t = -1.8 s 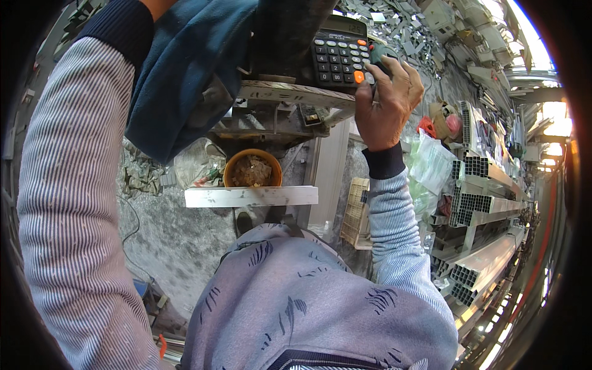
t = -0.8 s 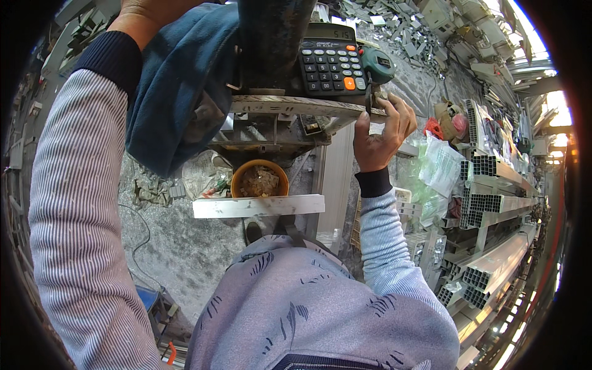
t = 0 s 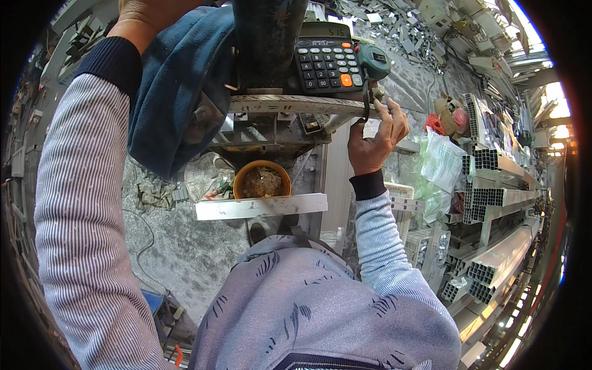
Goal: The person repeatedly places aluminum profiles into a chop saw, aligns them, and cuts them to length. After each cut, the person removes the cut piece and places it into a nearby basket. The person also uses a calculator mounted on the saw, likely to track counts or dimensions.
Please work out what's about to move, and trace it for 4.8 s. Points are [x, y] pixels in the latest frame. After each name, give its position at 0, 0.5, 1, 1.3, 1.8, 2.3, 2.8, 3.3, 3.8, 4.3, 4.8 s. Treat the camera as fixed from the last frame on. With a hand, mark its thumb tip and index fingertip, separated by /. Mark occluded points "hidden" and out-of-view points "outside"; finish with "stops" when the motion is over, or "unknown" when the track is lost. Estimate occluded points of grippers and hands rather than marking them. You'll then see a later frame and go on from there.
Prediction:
right hand: [363, 123]/[376, 103] [364, 98]/[372, 81] [347, 71]/[348, 57] [344, 71]/[348, 59] [341, 102]/[340, 87] [335, 106]/[334, 94] [331, 102]/[330, 92] [332, 99]/[331, 87] [340, 80]/[338, 68] [366, 93]/[364, 80] [361, 96]/[361, 81]

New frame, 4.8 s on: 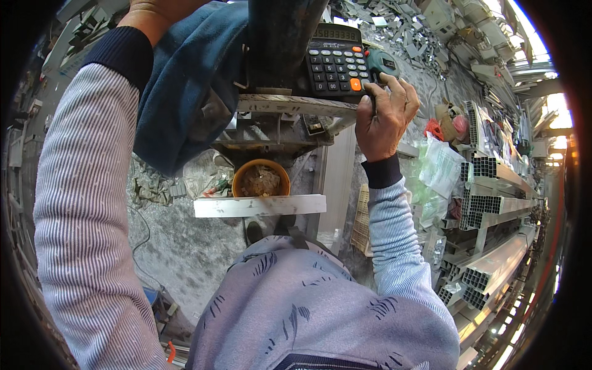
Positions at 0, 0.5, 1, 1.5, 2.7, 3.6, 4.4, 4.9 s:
right hand: [369, 100]/[369, 86] [377, 123]/[389, 107] [369, 129]/[385, 108] [367, 129]/[385, 107] [365, 127]/[385, 107] [367, 131]/[386, 105] [366, 132]/[384, 103] [362, 129]/[384, 104]

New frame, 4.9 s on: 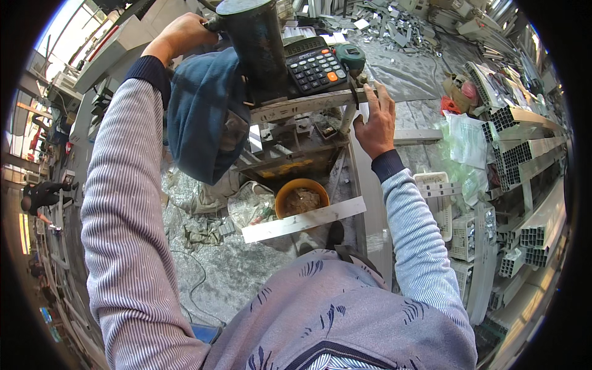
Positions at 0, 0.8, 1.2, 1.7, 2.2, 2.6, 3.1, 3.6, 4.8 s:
left hand: [213, 40]/[207, 37] [212, 46]/[206, 43] [206, 52]/[200, 50] [202, 55]/[198, 49] [194, 57]/[193, 48] [196, 56]/[193, 46] [198, 55]/[195, 45] [198, 50]/[194, 45] [203, 51]/[199, 43]
right hand: [360, 115]/[367, 86] [357, 114]/[368, 86] [357, 116]/[366, 87] [358, 116]/[363, 90] [359, 117]/[361, 90] [362, 116]/[360, 92] [362, 116]/[360, 91] [360, 117]/[362, 90] [350, 114]/[353, 90]

